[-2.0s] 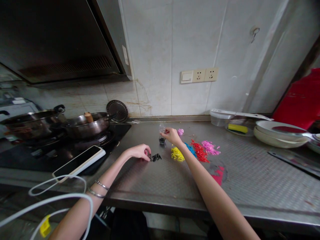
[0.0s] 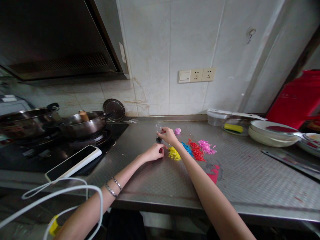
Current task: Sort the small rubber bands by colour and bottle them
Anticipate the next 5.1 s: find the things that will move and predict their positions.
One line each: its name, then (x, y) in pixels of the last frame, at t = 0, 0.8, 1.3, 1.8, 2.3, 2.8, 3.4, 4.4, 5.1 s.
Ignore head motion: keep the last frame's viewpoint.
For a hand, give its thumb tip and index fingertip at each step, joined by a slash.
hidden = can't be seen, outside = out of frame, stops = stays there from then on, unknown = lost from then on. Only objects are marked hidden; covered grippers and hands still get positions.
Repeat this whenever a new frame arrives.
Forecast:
bunch of black rubber bands: (162, 151) (156, 155) (156, 154) (154, 132) (159, 124) (161, 125) hidden hidden hidden
left hand: (163, 155)/(168, 151) (156, 158)/(160, 156) (157, 155)/(158, 156) (154, 134)/(154, 134) (158, 125)/(159, 125) (159, 127)/(159, 128) (160, 121)/(162, 122) (161, 139)/(162, 134) (161, 139)/(161, 134)
right hand: (158, 133)/(161, 135) (158, 133)/(161, 134) (158, 133)/(161, 134) (158, 134)/(160, 134) (158, 134)/(161, 134) (158, 134)/(160, 133) (158, 134)/(160, 134) (164, 135)/(163, 131) (158, 151)/(155, 151)

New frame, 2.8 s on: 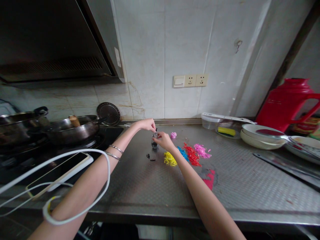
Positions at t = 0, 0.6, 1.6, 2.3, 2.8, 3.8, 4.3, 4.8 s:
small clump of black rubber bands: (150, 158) (150, 158) (150, 158) (149, 156) (149, 155) (157, 142) (154, 129) hidden
left hand: (154, 132)/(155, 133) (155, 126)/(157, 126) (156, 144)/(157, 139) stops
right hand: (154, 139)/(156, 138) (154, 139)/(156, 139) (159, 140)/(158, 135) (154, 156)/(150, 156) (149, 157)/(149, 154) (159, 144)/(156, 144) (156, 129)/(153, 129) (164, 133)/(162, 133)

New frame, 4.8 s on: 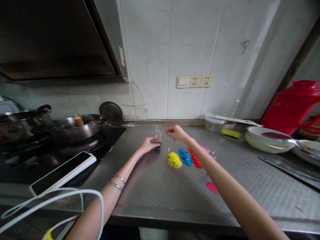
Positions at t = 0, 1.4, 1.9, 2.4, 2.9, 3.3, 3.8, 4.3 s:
pinch of yellow rubber bands: hidden hidden hidden hidden (173, 153) (171, 151) (169, 136) (164, 129)
right hand: (168, 134)/(165, 133) (174, 156)/(175, 154) (175, 157)/(174, 156) (174, 153)/(172, 153) (174, 152)/(173, 152) (174, 150)/(172, 150) (171, 135)/(170, 136) (163, 131)/(161, 131)

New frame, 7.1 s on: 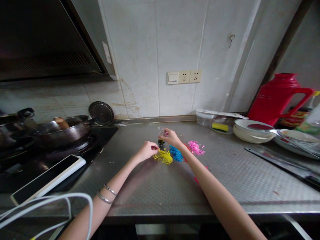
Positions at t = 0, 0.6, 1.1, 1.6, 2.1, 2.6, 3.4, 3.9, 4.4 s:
pinch of yellow rubber bands: (159, 151) (157, 131) (160, 126) hidden hidden hidden hidden hidden hidden
left hand: (158, 151)/(160, 151) (157, 131)/(157, 127) (160, 127)/(162, 124) (161, 125)/(163, 126) (160, 143)/(157, 130) (163, 141)/(162, 137) stops
right hand: (160, 137)/(162, 135) (159, 137)/(161, 134) (160, 137)/(163, 135) (159, 137)/(163, 135) (159, 137)/(161, 133) (167, 137)/(165, 131) (169, 160)/(166, 159) (163, 156)/(159, 155) (166, 158)/(159, 154)

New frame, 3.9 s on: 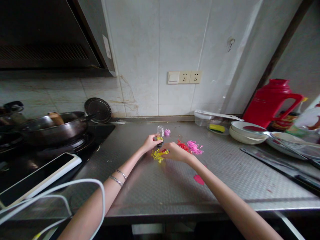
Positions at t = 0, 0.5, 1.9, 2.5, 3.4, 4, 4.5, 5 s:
pinch of yellow rubber bands: (164, 153) (166, 154) (160, 125) (160, 127) hidden hidden hidden hidden
right hand: (163, 155)/(159, 154) (166, 157)/(159, 153) (163, 127)/(160, 125) (161, 127)/(160, 126) (171, 137)/(169, 137) (169, 144)/(167, 145) (170, 143)/(169, 143) (170, 152)/(166, 153)

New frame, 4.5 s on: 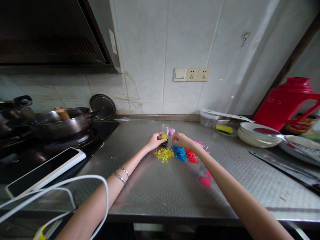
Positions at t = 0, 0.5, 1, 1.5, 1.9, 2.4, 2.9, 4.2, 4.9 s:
pinch of yellow rubber bands: hidden hidden hidden (166, 154) (166, 152) (169, 140) (166, 124) hidden hidden
left hand: (167, 140)/(165, 135) (167, 140)/(165, 135) (167, 140)/(165, 135) (167, 140)/(165, 135) (167, 140)/(164, 135) (166, 140)/(165, 135) (166, 140)/(165, 135) (167, 139)/(166, 136) (169, 149)/(167, 151)
right hand: (175, 142)/(173, 143) (175, 152)/(170, 152) (172, 152)/(171, 155) (168, 154)/(167, 155) (168, 153)/(166, 153) (171, 141)/(169, 142) (168, 124)/(167, 124) (164, 135)/(166, 131) (165, 136)/(167, 135)

